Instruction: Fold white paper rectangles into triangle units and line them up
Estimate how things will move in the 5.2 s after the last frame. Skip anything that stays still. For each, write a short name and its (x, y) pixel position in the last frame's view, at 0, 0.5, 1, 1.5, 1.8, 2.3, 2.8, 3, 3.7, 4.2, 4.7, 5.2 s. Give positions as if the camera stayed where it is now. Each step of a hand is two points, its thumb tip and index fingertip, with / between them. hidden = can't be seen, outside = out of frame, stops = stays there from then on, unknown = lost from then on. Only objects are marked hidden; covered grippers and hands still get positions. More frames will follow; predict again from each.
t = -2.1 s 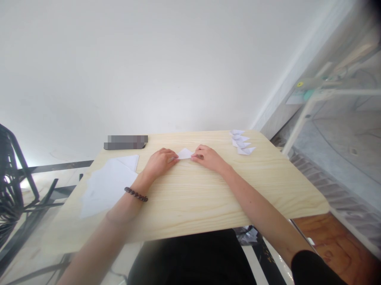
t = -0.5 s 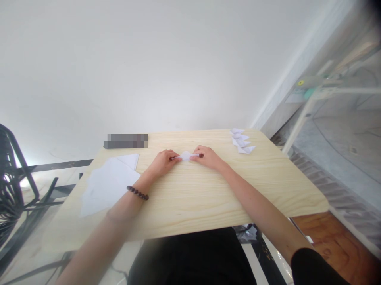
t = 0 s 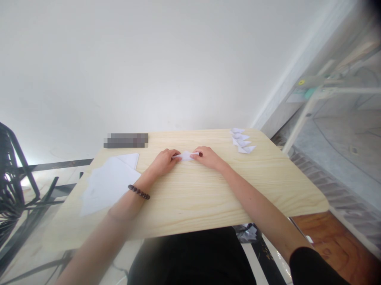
right hand: (192, 157)/(192, 158) (193, 156)/(190, 153) (194, 155)/(190, 154) (193, 155)/(191, 153) (193, 155)/(192, 151) (194, 155)/(197, 149) (196, 156)/(192, 155) (191, 160)/(188, 157) (187, 158)/(185, 157) (191, 155)/(188, 156) stops

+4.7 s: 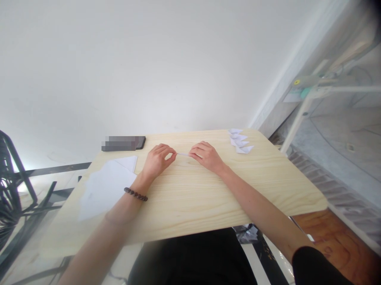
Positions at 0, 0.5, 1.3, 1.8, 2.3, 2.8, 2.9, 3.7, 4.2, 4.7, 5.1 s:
left hand: (176, 155)/(176, 154) (180, 158)/(181, 155) (181, 160)/(184, 159) (182, 161)/(185, 160) (182, 161)/(185, 160) (183, 161)/(185, 160) (182, 161)/(185, 160) (181, 160)/(183, 160) (183, 161)/(184, 161) (182, 160)/(180, 160) (182, 163)/(182, 161)
right hand: (191, 156)/(190, 156) (189, 157)/(188, 157) (188, 159)/(188, 159) (188, 161)/(187, 160) (187, 162)/(189, 160) (188, 161)/(187, 160) (188, 161)/(187, 160) (187, 162)/(189, 160) stops

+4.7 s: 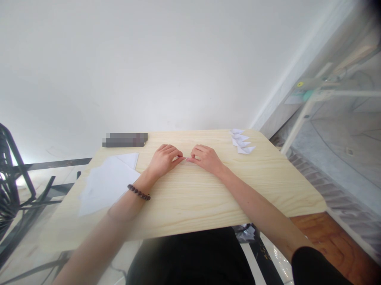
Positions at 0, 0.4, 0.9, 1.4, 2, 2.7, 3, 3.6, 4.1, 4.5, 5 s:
folded white paper piece: (186, 159) (185, 158) (181, 151) (184, 154) (185, 155) (185, 156) (185, 155) (183, 153) (182, 154) (183, 155) (183, 152)
left hand: (183, 158)/(181, 158) (183, 162)/(184, 159) (179, 158)/(181, 149) (180, 159)/(186, 148) (180, 155)/(184, 153) (180, 154)/(183, 152) (180, 155)/(184, 154) (181, 156)/(182, 151) (183, 156)/(182, 153) (183, 156)/(184, 155) (180, 155)/(184, 150)
right hand: (188, 161)/(194, 160) (190, 163)/(189, 161) (192, 157)/(189, 150) (193, 155)/(191, 150) (193, 158)/(191, 156) (193, 159)/(190, 157) (193, 158)/(191, 156) (192, 155)/(189, 154) (190, 158)/(187, 157) (190, 157)/(189, 159) (192, 154)/(188, 154)

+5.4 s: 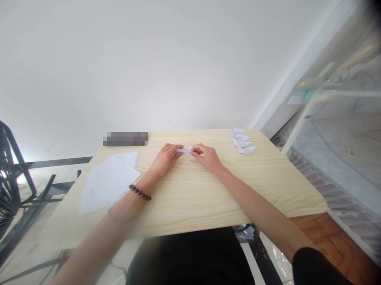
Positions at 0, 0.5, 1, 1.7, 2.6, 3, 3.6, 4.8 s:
folded white paper piece: (185, 150) (180, 153) (176, 159) (177, 165) (178, 165) stops
left hand: (182, 154)/(184, 149) (184, 153)/(184, 152) (182, 152)/(183, 154) (186, 158)/(185, 160) stops
right hand: (193, 153)/(191, 149) (192, 155)/(188, 153) (191, 157)/(186, 155) (191, 160)/(191, 164) stops

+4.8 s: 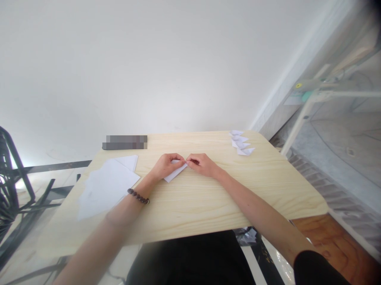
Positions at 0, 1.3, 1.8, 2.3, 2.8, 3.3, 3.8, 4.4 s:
folded white paper piece: (176, 171) (177, 169) (176, 169) (177, 169) (178, 167) (186, 155) (190, 156) (189, 154)
left hand: (186, 162)/(184, 164) (185, 161)/(184, 163) (185, 161)/(184, 163) (186, 161)/(184, 164) (185, 161)/(185, 160) (184, 158)/(184, 154) stops
right hand: (189, 163)/(188, 167) (191, 162)/(189, 167) (189, 165)/(189, 166) (192, 164)/(188, 167) (191, 160)/(191, 165) (194, 154)/(192, 151) (195, 158)/(193, 154) (195, 157)/(192, 155)

